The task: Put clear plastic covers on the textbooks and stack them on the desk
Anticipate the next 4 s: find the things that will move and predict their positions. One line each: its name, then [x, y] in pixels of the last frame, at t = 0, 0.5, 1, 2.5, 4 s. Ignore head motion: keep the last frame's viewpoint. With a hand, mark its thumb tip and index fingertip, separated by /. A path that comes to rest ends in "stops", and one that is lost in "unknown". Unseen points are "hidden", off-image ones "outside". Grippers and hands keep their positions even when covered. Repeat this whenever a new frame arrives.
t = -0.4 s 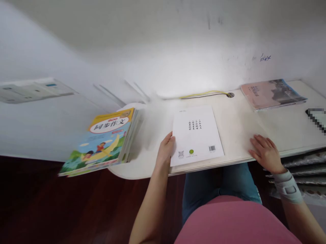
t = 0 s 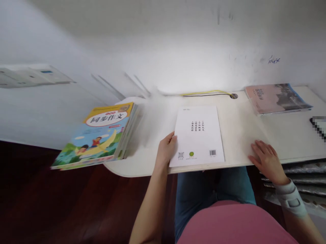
white encyclopedia textbook with cartoon cover: [198, 134] [198, 134] [197, 135] [205, 136] [208, 135]
left hand: [176, 138]/[178, 132] [176, 144]/[177, 141] [177, 144]/[178, 141] [238, 154]/[245, 149] [252, 162]/[253, 153]
right hand: [252, 155]/[252, 145] [217, 171]/[213, 160] [217, 169]/[213, 159] [251, 145]/[252, 138] [253, 145]/[252, 139]

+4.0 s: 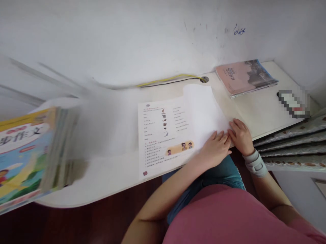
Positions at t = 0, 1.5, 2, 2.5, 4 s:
white encyclopedia textbook with cartoon cover: [181, 129] [185, 126] [184, 127] [181, 128] [186, 126]
right hand: [229, 129]/[228, 123] [228, 129]/[226, 124] [229, 129]/[227, 124] [234, 127]/[233, 118] [236, 127]/[235, 118]

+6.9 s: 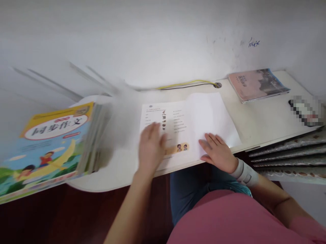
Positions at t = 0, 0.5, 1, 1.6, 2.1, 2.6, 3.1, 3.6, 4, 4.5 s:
left hand: [166, 134]/[164, 123] [213, 132]/[207, 117] [219, 138]/[213, 122] [228, 141]/[222, 124] [229, 146]/[224, 126] [221, 135]/[216, 115] [223, 136]/[217, 112] [209, 123]/[204, 109] [147, 125]/[140, 119] [144, 127]/[132, 121]
right hand: [201, 158]/[199, 141] [230, 132]/[233, 118] [232, 131]/[232, 118] [234, 130]/[234, 117] [230, 132]/[229, 122] [227, 128]/[223, 114] [225, 130]/[221, 115] [229, 124]/[225, 112] [198, 146]/[194, 135] [187, 140]/[192, 133]

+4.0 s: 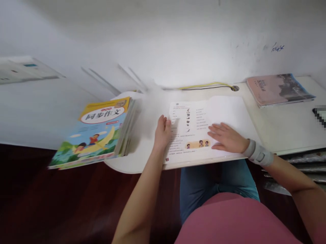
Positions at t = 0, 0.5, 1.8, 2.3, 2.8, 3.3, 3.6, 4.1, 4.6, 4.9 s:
white encyclopedia textbook with cartoon cover: [204, 129] [201, 129] [204, 124] [206, 130] [206, 129] [205, 129] [206, 130] [206, 130] [243, 120] [238, 125]
clear plastic book cover: [209, 129] [206, 128] [209, 123] [211, 129] [211, 128] [210, 127] [211, 128] [212, 129] [245, 119] [237, 125]
left hand: [169, 120]/[163, 115] [166, 122]/[157, 115] [177, 126]/[171, 118] [177, 131]/[174, 120] [175, 130]/[171, 119] [176, 130]/[171, 120] [177, 128]/[171, 118] [180, 122]/[168, 107] [234, 104]/[230, 93] [226, 134]/[220, 122]
right hand: [212, 145]/[209, 134] [202, 137]/[207, 132] [206, 124]/[201, 117] [224, 96]/[223, 95] [226, 99]/[226, 101] [217, 138]/[214, 132] [219, 139]/[216, 130] [217, 141]/[214, 131] [270, 115]/[246, 109] [264, 122]/[255, 119]

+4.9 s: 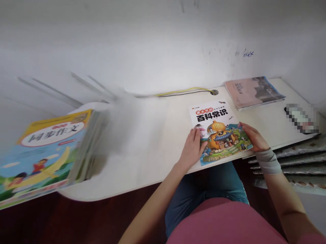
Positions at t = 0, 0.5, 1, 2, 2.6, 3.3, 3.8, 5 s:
white encyclopedia textbook with cartoon cover: [219, 131] [217, 129] [220, 131] [210, 132] [213, 132] [213, 132] [213, 132] [207, 133]
clear plastic book cover: [216, 131] [214, 130] [217, 132] [201, 135] stops
left hand: [207, 141]/[201, 129] [207, 144]/[202, 130] [213, 144]/[206, 128] [176, 147]/[169, 136] [180, 149]/[173, 138] [181, 150]/[172, 137] [181, 150]/[173, 137] [186, 152]/[184, 140]
right hand: [242, 126]/[235, 123] [239, 130]/[239, 119] [248, 125]/[240, 114] [182, 152]/[179, 142] [180, 112]/[184, 100] [178, 118]/[182, 109] [178, 118]/[181, 109] [204, 156]/[195, 136]

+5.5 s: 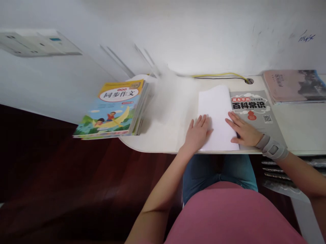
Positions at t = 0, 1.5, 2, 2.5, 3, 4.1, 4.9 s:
left hand: [212, 130]/[210, 119] [232, 135]/[229, 119] [226, 151]/[232, 140] [223, 151]/[229, 141] [241, 155]/[238, 134] [235, 155]/[234, 137] [233, 133]/[225, 119]
right hand: [229, 141]/[224, 119] [234, 125]/[228, 115] [218, 84]/[219, 87] [216, 92]/[215, 91] [218, 90]/[216, 89] [214, 94]/[213, 94] [218, 105]/[220, 95]

